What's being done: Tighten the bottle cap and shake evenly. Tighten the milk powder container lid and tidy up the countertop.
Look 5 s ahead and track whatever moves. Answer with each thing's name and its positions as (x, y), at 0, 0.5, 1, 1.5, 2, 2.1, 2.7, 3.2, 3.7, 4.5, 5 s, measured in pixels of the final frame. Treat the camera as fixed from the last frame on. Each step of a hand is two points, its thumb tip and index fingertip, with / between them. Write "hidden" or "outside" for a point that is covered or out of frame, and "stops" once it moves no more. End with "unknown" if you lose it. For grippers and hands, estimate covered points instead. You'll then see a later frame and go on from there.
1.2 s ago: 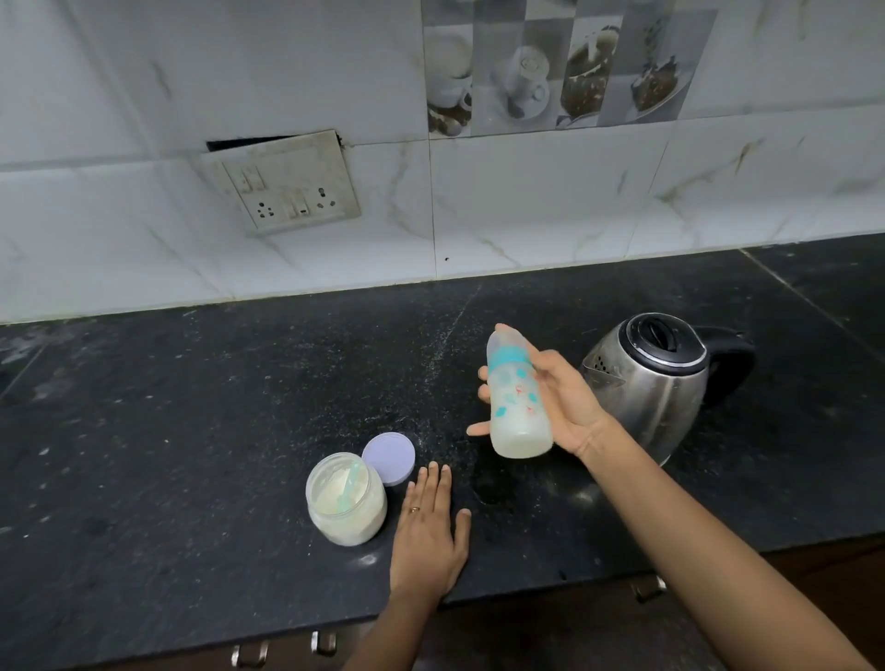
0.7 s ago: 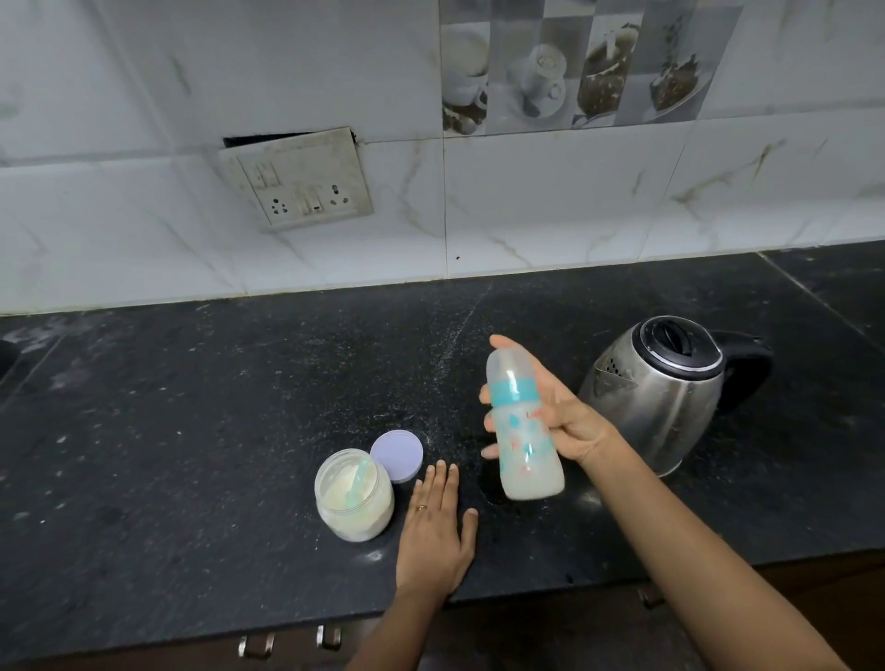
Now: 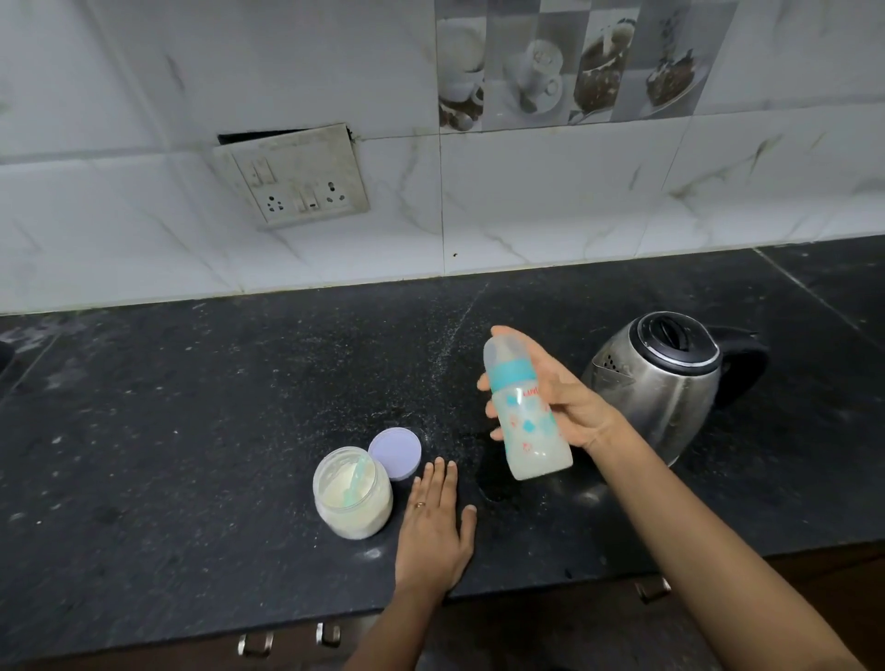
baby bottle with teal collar: (524, 410) (507, 396) (514, 417) (511, 449) (514, 454) (508, 410) (492, 424) (500, 442) stops
round lavender lid: (396, 452) (396, 452) (396, 452) (396, 452) (396, 452) (396, 452) (396, 452) (396, 452) (396, 452) (387, 444) (356, 462)
left hand: (470, 504)/(451, 460) (470, 505)/(451, 461) (470, 505)/(451, 462) (469, 505)/(451, 465) (467, 504)/(450, 463) (469, 504)/(450, 463) (467, 505)/(448, 460) (467, 505)/(448, 460) (444, 537)/(429, 519) (384, 513)/(336, 454) (399, 496)/(354, 447)
right hand: (515, 387)/(487, 332) (504, 359)/(495, 371) (513, 395)/(494, 367) (503, 432)/(481, 364) (509, 442)/(486, 369) (510, 417)/(501, 357) (490, 441)/(484, 376) (511, 459)/(488, 403) (469, 512)/(462, 463) (410, 464)/(338, 401) (350, 486)/(328, 453)

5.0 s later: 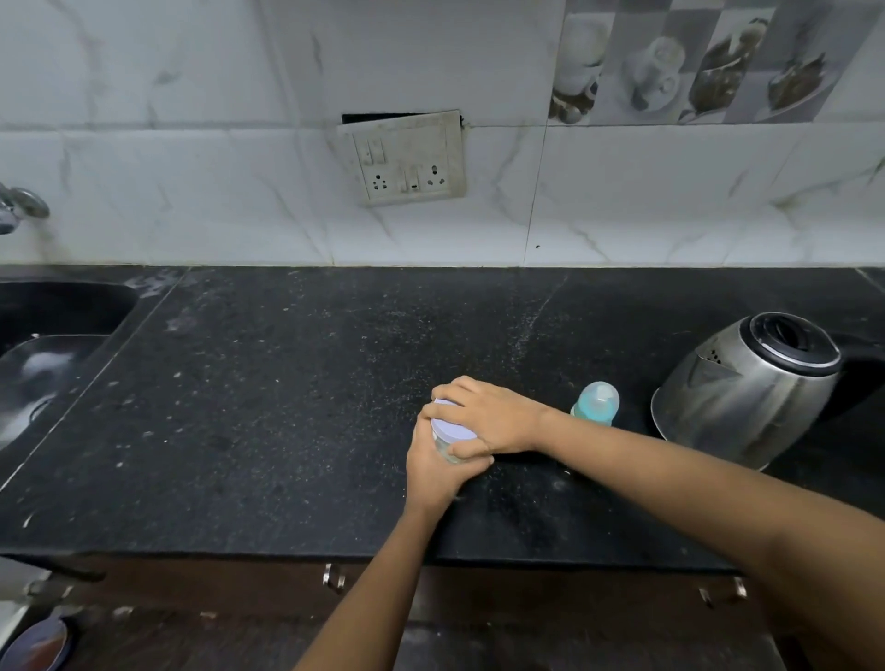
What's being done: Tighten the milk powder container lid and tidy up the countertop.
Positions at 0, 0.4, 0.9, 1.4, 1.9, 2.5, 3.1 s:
clear milk powder jar: (454, 447) (455, 447) (457, 448) (468, 437) (454, 447) (475, 432) (496, 400)
round lavender lid: (454, 422) (449, 415) (459, 421) (462, 412) (459, 414) (476, 406) (497, 374)
left hand: (491, 458)/(451, 408) (499, 451)/(456, 407) (490, 462)/(460, 414) (493, 465)/(455, 404) (493, 458)/(449, 407) (505, 465)/(451, 415) (519, 434)/(475, 387)
right hand: (449, 442)/(426, 411) (430, 432)/(446, 406) (451, 440)/(435, 419) (437, 427)/(506, 440) (444, 440)/(433, 394) (568, 460)/(608, 435) (569, 434)/(584, 402)

